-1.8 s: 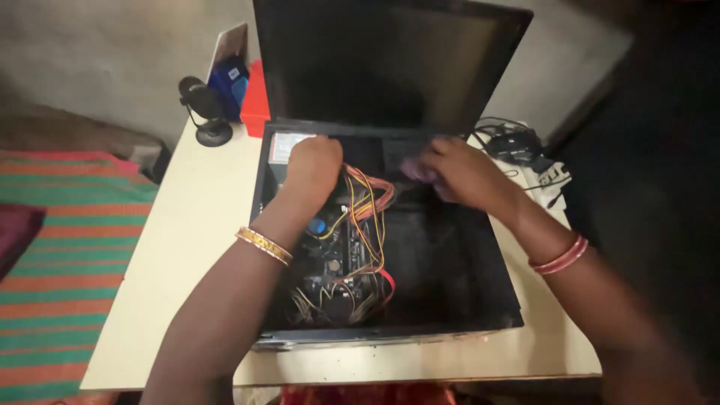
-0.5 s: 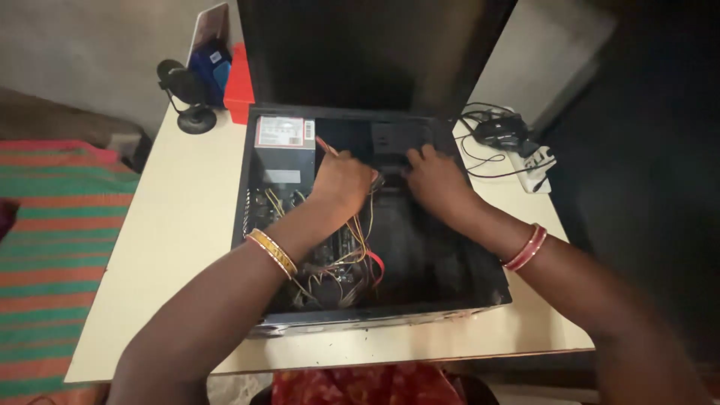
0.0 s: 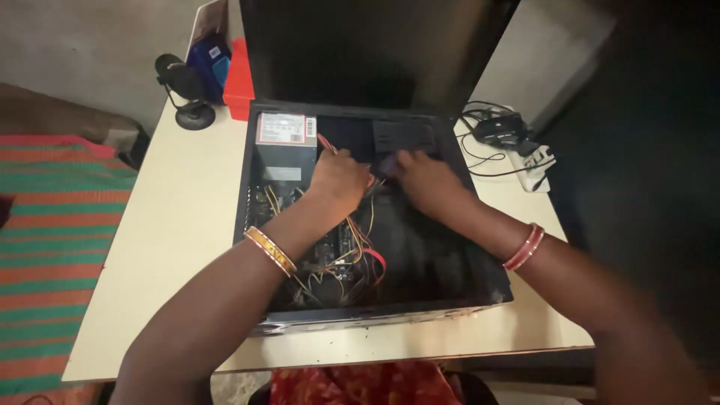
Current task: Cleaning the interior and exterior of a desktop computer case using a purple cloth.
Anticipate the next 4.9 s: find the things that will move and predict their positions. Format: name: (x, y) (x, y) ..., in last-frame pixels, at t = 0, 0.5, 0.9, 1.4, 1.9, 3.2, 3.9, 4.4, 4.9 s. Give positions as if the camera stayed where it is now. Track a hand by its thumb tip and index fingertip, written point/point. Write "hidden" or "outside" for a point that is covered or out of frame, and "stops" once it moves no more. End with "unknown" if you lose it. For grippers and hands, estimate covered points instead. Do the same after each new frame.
purple cloth: (389, 166) (394, 168) (377, 118) (355, 124) (310, 126) hidden hidden (306, 156) (330, 107)
left hand: (360, 184)/(356, 184) (368, 184)/(358, 185) (334, 138)/(334, 131) (304, 139)/(304, 136) (311, 152)/(293, 102) (308, 195)/(321, 186) (307, 193)/(314, 182) (292, 160)/(293, 145) (340, 120)/(330, 100)
right hand: (407, 188)/(390, 173) (413, 185)/(403, 172) (396, 141)/(383, 129) (377, 145)/(354, 130) (311, 141)/(305, 106) (352, 149)/(334, 139) (357, 154)/(335, 142) (355, 159)/(336, 143) (336, 131)/(335, 81)

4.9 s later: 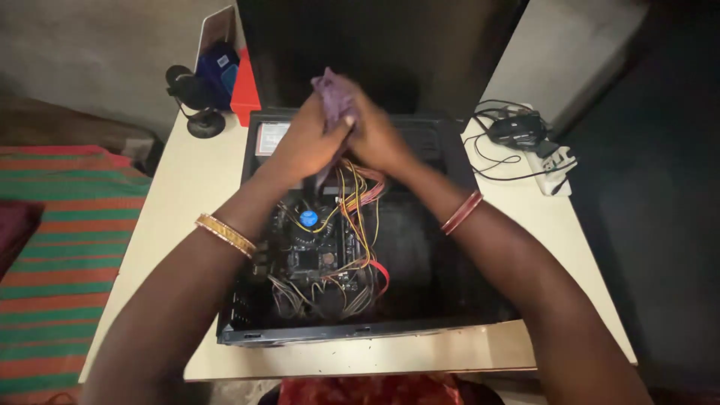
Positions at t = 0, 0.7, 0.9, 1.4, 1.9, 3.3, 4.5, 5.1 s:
purple cloth: (333, 104) (320, 115) (366, 126) (411, 143) (435, 213) (396, 144) (390, 230) (391, 238)
left hand: (343, 117)/(334, 95) (304, 112)/(289, 90) (312, 126)/(298, 99) (319, 132)/(302, 103) (320, 125)/(301, 99) (408, 154)/(404, 132) (402, 144)/(397, 112) (391, 149)/(394, 115)
right hand: (340, 129)/(337, 75) (330, 131)/(312, 119) (387, 138)/(359, 126) (434, 170)/(411, 148) (439, 217)/(433, 201) (409, 188)/(410, 111) (395, 221)/(388, 215) (396, 244)/(394, 240)

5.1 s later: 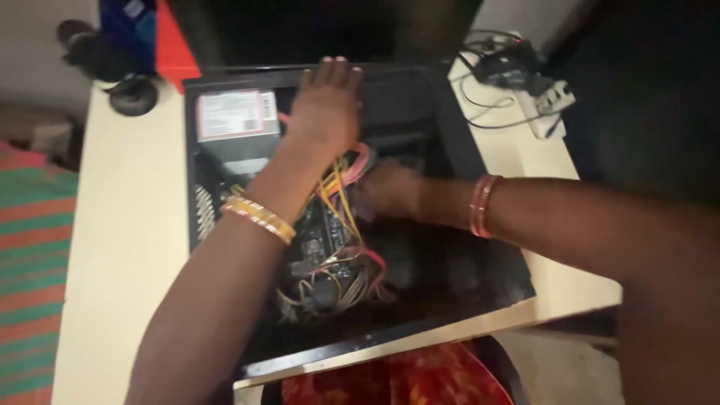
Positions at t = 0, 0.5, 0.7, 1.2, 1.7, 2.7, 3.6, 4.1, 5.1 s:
purple cloth: (366, 202) (386, 204) (387, 236) (370, 202) (371, 200) (408, 254) hidden hidden hidden
left hand: (357, 104)/(355, 65) (347, 102)/(350, 58) (345, 100)/(348, 56) (347, 99)/(350, 54) (349, 97)/(347, 81) (350, 100)/(352, 60) (378, 215)/(375, 205) (378, 209)/(379, 205) (430, 284)/(430, 272)
right hand: (372, 208)/(369, 204) (388, 210)/(383, 204) (383, 205)/(377, 198) (375, 209)/(367, 203) (392, 221)/(388, 215) (387, 205)/(385, 201) (410, 233)/(409, 228) (394, 198)/(394, 193) (396, 187)/(400, 188)

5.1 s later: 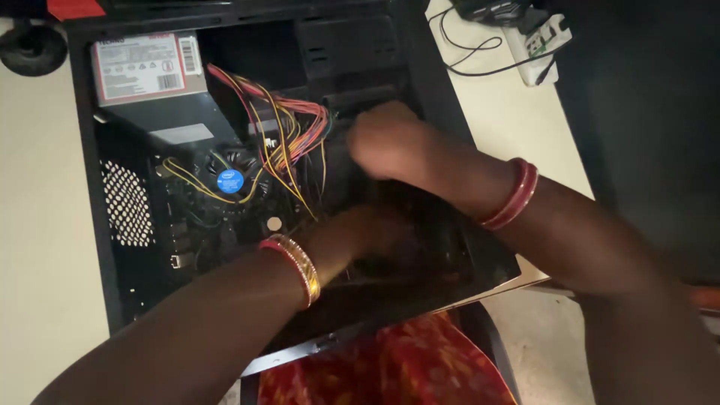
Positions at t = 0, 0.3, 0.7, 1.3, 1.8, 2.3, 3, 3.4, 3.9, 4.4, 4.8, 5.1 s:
purple cloth: hidden (391, 238) (395, 241) (389, 225) (381, 207) (406, 77) (506, 229) (513, 257) (489, 237) (468, 187) (438, 198) (414, 201)
black desktop computer case: (290, 180) (290, 180) (290, 180) (290, 180) (290, 180) (290, 180) (286, 195) (283, 208) (268, 147) (251, 126) (263, 99) (265, 84)
left hand: (408, 249)/(407, 236) (401, 209)/(403, 192) (405, 232)/(415, 215) (386, 185)/(391, 170) (342, 210)/(354, 182) (196, 104)/outside (55, 55)/(89, 37) (50, 89)/(72, 76) outside outside outside outside
right hand: (366, 148)/(371, 148) (364, 148)/(368, 147) (362, 142)/(366, 142) (357, 133)/(360, 133) (353, 133)/(351, 134) (448, 76)/(439, 41) (506, 266)/(500, 239) (462, 294)/(468, 261) (479, 212)/(487, 223) (461, 200)/(474, 164) (443, 195)/(451, 173) (455, 176)/(440, 169)

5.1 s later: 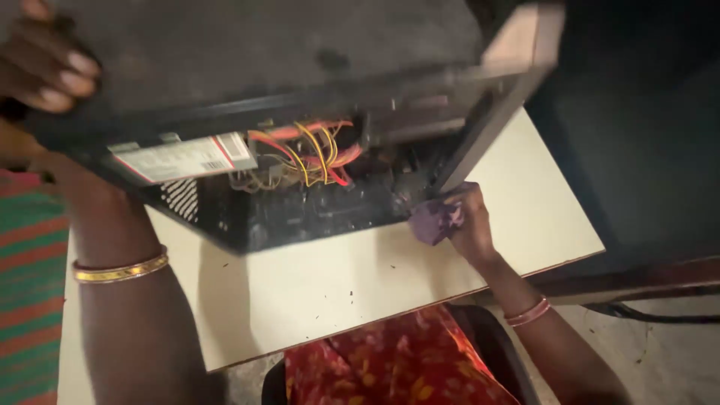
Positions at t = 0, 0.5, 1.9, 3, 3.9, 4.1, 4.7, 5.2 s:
purple cloth: (436, 218) (448, 193) (419, 155) (263, 194) (245, 208) (247, 207) (274, 212) (279, 202)
black desktop computer case: (304, 118) (307, 120) (302, 122) (282, 91) stops
left hand: (20, 86)/(71, 105) (32, 130)/(64, 107) (213, 210)/(183, 171) (310, 230)/(300, 213) (313, 236)/(293, 213) (313, 234)/(290, 209) (256, 211)/(248, 177) (260, 164)/(256, 152)
right hand: (475, 194)/(461, 189) (454, 197)/(461, 177) (412, 166)/(440, 125) (283, 195)/(267, 187) (251, 206)/(249, 207) (252, 205)/(250, 207) (268, 213)/(273, 202) (290, 201)/(282, 199)

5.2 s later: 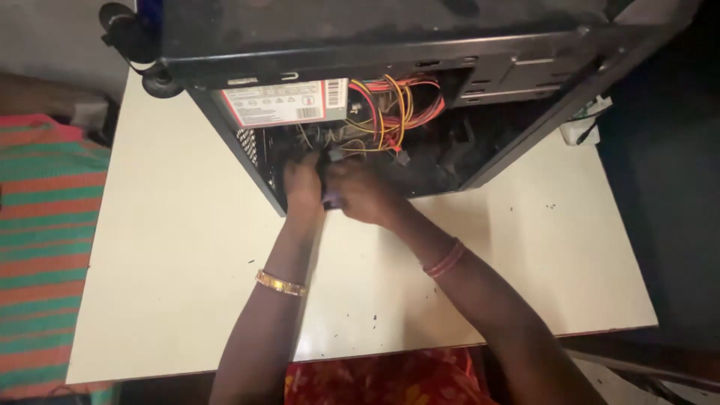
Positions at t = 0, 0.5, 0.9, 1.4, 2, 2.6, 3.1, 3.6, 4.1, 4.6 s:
purple cloth: (332, 196) (333, 171) (347, 170) (366, 169) hidden hidden hidden (314, 208) (354, 199) (350, 204)
left hand: (318, 153)/(313, 139) (303, 149)/(309, 144) (319, 151)/(313, 135) (327, 155)/(306, 130) (322, 169)/(311, 133) (324, 170)/(315, 138) (318, 169)/(319, 145) (307, 171)/(306, 138) (332, 184)/(329, 180) (324, 171)/(321, 157)
right hand: (344, 198)/(336, 193) (337, 178)/(337, 171) (326, 172)/(321, 154) (330, 180)/(323, 159) (322, 167)/(309, 150) (310, 176)/(308, 161) (306, 183)/(303, 170) (317, 209)/(313, 201) (352, 203)/(350, 195) (370, 202)/(350, 197)

